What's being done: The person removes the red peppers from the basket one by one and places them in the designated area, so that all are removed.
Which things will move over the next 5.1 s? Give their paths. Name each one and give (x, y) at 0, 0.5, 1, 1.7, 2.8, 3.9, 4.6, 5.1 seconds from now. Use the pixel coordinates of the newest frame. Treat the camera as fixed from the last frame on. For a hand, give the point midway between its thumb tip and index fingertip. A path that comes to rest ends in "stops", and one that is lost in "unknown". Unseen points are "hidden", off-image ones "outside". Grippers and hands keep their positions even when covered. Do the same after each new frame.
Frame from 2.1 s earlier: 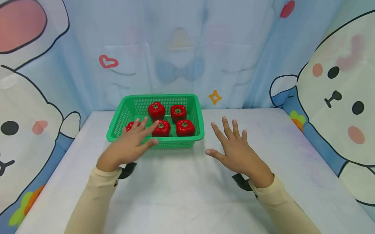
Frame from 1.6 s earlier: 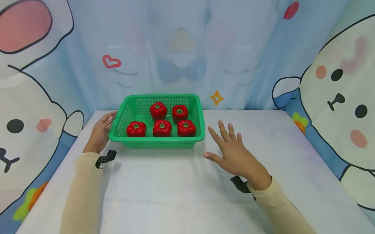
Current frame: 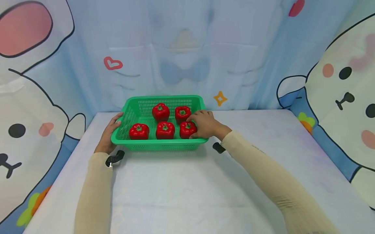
red bell pepper: (188, 130) (190, 116) (215, 94) (217, 111) stops
red bell pepper: (165, 131) (165, 131) (165, 131) (165, 131) (164, 130) (194, 105) (241, 106) (240, 110)
right hand: (199, 129) (202, 113) (226, 92) (226, 107) (176, 126) (205, 100) (253, 102) (251, 105)

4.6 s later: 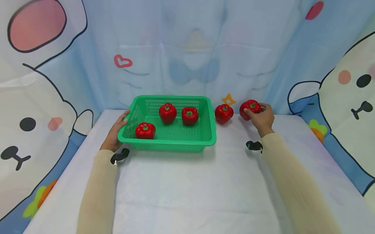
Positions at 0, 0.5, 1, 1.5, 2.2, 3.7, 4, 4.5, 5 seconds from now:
red bell pepper: (145, 131) (145, 131) (145, 131) (145, 131) (143, 130) (273, 99) (276, 110) (273, 115) (273, 115)
right hand: (262, 106) (261, 108) (205, 116) (159, 126) (156, 128) (283, 95) (288, 107) (285, 109) (232, 102)

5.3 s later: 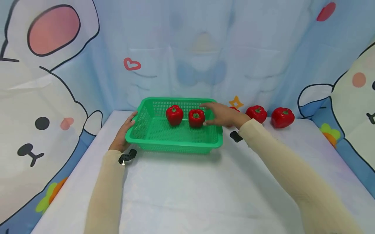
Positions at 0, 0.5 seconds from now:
right hand: (212, 114) (198, 103)

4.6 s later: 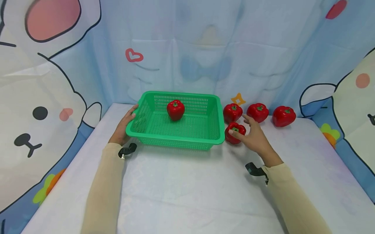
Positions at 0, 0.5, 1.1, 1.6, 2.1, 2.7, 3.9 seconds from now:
red bell pepper: (176, 110) (176, 110) (176, 110) (177, 111) (180, 106) (189, 102) (264, 122)
right hand: (244, 123) (211, 97) (187, 103) (187, 108) (190, 103) (199, 97) (275, 117)

